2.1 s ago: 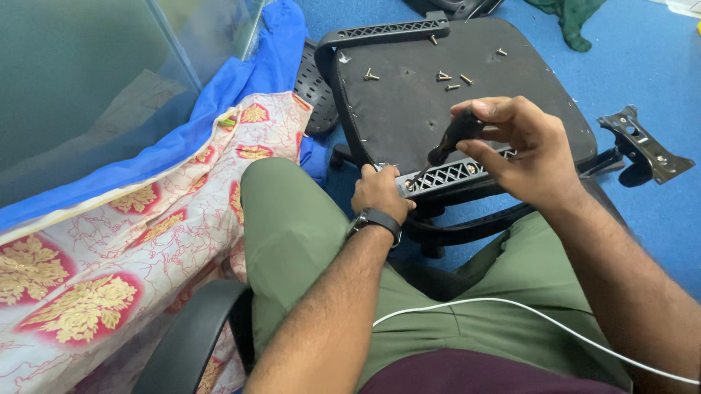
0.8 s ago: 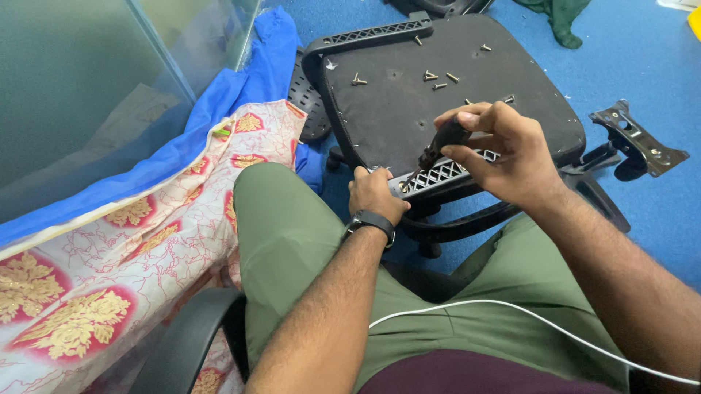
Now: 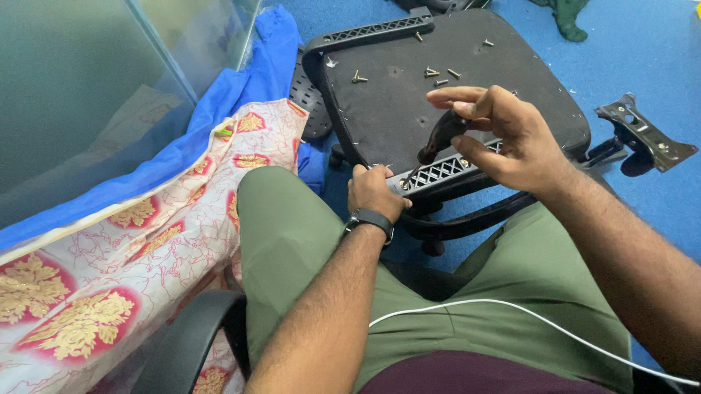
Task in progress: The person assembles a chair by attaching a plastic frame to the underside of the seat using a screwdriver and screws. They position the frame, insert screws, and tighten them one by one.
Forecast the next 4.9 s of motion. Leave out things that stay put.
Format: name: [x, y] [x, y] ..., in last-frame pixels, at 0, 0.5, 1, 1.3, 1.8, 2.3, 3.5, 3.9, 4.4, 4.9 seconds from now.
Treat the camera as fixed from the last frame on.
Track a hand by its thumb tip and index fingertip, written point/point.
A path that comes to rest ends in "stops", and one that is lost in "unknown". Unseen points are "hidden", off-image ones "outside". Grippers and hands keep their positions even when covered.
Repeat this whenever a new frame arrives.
black-handled screwdriver: [437, 141] [435, 143] [443, 145] [491, 110] [483, 116] [475, 116] [463, 120] stops
black plastic armrest frame: [447, 182] [445, 183] [447, 184] [447, 176] [438, 179] [430, 182] stops
black chair seat: [445, 94] [445, 94] [445, 94] [442, 93] [432, 94] [430, 91] [437, 99] stops
left hand: [410, 206]/[390, 178] [408, 207]/[391, 179] [406, 202]/[392, 175] [381, 180]/[384, 158] [434, 184]/[426, 150] [424, 191]/[425, 160] [422, 191]/[420, 165] [422, 183]/[419, 170] stops
right hand: [459, 141]/[471, 123] [439, 152]/[457, 132] [432, 143]/[471, 128] [510, 89]/[546, 79] [498, 94]/[527, 80] [487, 93]/[514, 86] [476, 115]/[498, 95] [476, 111]/[500, 94] [466, 107]/[499, 95] [464, 108]/[500, 98]

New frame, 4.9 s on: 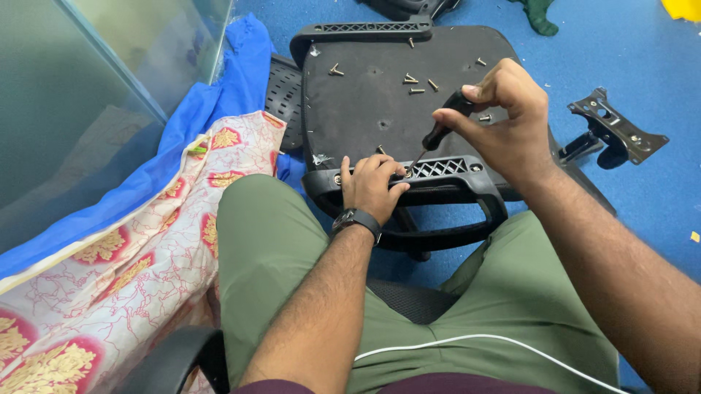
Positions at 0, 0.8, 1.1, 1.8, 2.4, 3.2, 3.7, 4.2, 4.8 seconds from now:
right hand: [441, 112]/[476, 101] [440, 112]/[467, 100] [438, 116]/[465, 101] [451, 114]/[464, 101] [444, 118]/[463, 102] [442, 118]/[472, 101] [437, 121]/[468, 104] [433, 121]/[460, 104] [447, 116]/[466, 97]

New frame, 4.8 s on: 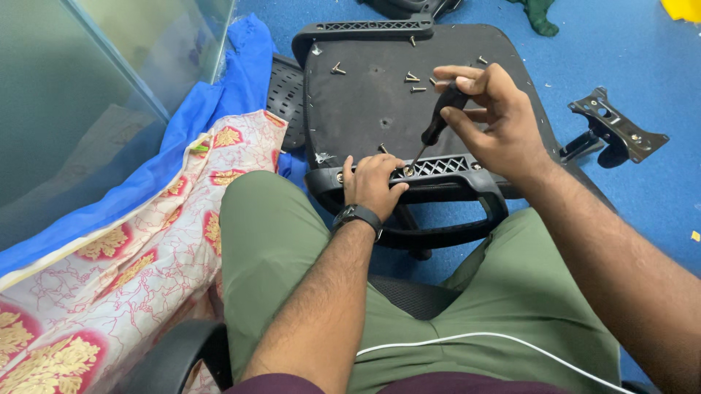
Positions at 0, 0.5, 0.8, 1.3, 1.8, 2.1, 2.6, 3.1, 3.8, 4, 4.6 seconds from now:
black-handled screwdriver: [437, 124] [436, 130] [438, 129] [428, 128] [437, 126] [489, 107] [500, 115] [483, 121] [485, 124] [483, 122] [479, 123]
black plastic armrest frame: [412, 185] [410, 188] [410, 188] [409, 188] [411, 187] [404, 181] [380, 177] [373, 177] stops
black chair seat: [415, 101] [415, 101] [415, 101] [415, 101] [415, 101] [413, 97] [405, 96] [400, 95] stops
left hand: [405, 187]/[402, 166] [403, 188]/[405, 168] [403, 188]/[406, 168] [403, 188]/[406, 167] [404, 187]/[408, 166] [397, 181]/[397, 162] [378, 171]/[364, 149] [440, 200]/[436, 158] [440, 206]/[437, 163] stops
right hand: [446, 113]/[465, 93] [429, 121]/[466, 103] [433, 114]/[467, 99] [421, 124]/[449, 107] [431, 111]/[462, 95] [507, 86]/[539, 77] [517, 97]/[548, 81] [494, 112]/[519, 99] [490, 109]/[527, 100] [502, 117]/[529, 109] [493, 115]/[516, 107]

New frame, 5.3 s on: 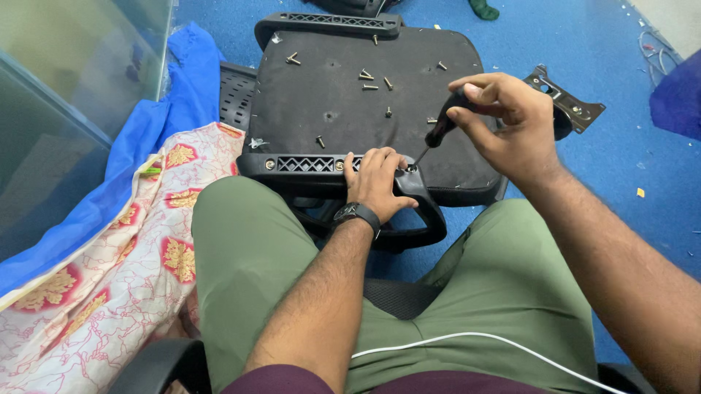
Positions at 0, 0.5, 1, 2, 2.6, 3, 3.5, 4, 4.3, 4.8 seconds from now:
black-handled screwdriver: [444, 125] [440, 128] [447, 129] [449, 133] [448, 132] [454, 135] [455, 134] [456, 130] stops
right hand: [450, 113]/[475, 110] [457, 119]/[473, 112] [472, 115]/[487, 111] [465, 121]/[489, 113] [466, 126]/[485, 112] [460, 122]/[494, 112] [462, 118]/[489, 107] [464, 110]/[495, 98] [472, 111]/[488, 95] [467, 115]/[484, 98]

